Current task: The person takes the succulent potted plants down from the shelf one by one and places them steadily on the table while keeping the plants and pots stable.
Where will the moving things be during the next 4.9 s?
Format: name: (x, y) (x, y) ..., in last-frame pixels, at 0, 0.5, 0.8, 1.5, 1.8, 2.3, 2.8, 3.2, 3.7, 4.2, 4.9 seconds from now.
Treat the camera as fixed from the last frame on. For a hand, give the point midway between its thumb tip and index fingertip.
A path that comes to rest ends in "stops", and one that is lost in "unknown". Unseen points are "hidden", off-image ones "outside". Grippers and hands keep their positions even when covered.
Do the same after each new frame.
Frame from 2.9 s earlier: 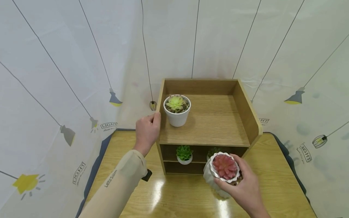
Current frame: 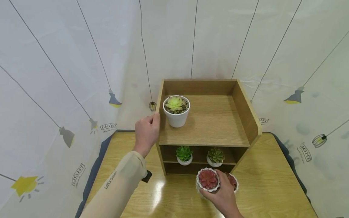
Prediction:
red succulent in white scalloped pot: (208, 181) (207, 182) (205, 183) stops
right hand: (205, 175) (205, 177) (203, 177) (200, 178) (199, 179) (200, 180) (202, 179) (201, 178) (201, 179) (203, 177) (211, 176)

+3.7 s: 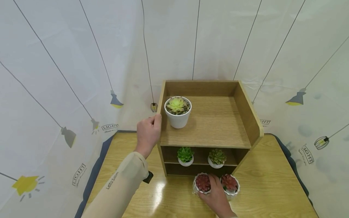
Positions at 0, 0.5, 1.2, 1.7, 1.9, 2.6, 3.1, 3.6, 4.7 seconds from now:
right hand: (202, 180) (204, 178) (212, 178) (227, 168) (231, 166) (240, 157) (246, 149) (256, 141) (253, 119)

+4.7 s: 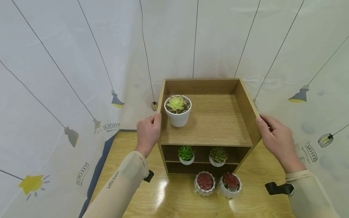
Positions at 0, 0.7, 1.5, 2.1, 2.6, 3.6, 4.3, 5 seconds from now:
left hand: (160, 122) (160, 122) (160, 122) (159, 121) (162, 111) (178, 103) (179, 105) (180, 106)
right hand: (254, 116) (252, 121) (257, 122) stops

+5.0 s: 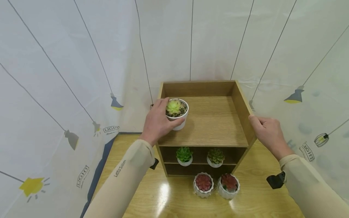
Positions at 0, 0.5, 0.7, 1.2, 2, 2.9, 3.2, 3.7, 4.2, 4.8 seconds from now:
yellow-green succulent in smooth white pot: (176, 113) (176, 116) (176, 117) (175, 121) (173, 129) (173, 143) (172, 148) (172, 155) (174, 163) (176, 170)
left hand: (177, 108) (177, 111) (177, 112) (177, 119) (176, 128) (174, 141) (174, 146) (174, 154) (176, 162) (178, 168)

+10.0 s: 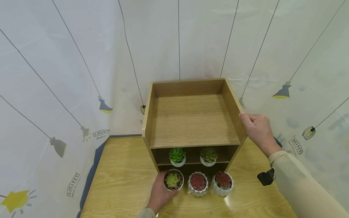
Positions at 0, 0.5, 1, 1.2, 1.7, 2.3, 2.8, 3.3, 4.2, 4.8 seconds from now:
bright green succulent in small white pot: (177, 157) (177, 157) (177, 157) (177, 157) (177, 157) (177, 157) (177, 157) (177, 157) (176, 157) (173, 163)
left hand: (175, 177) (172, 175) (172, 171) (173, 170) (173, 163) (174, 158) (176, 156) (178, 155) (179, 155) (175, 160)

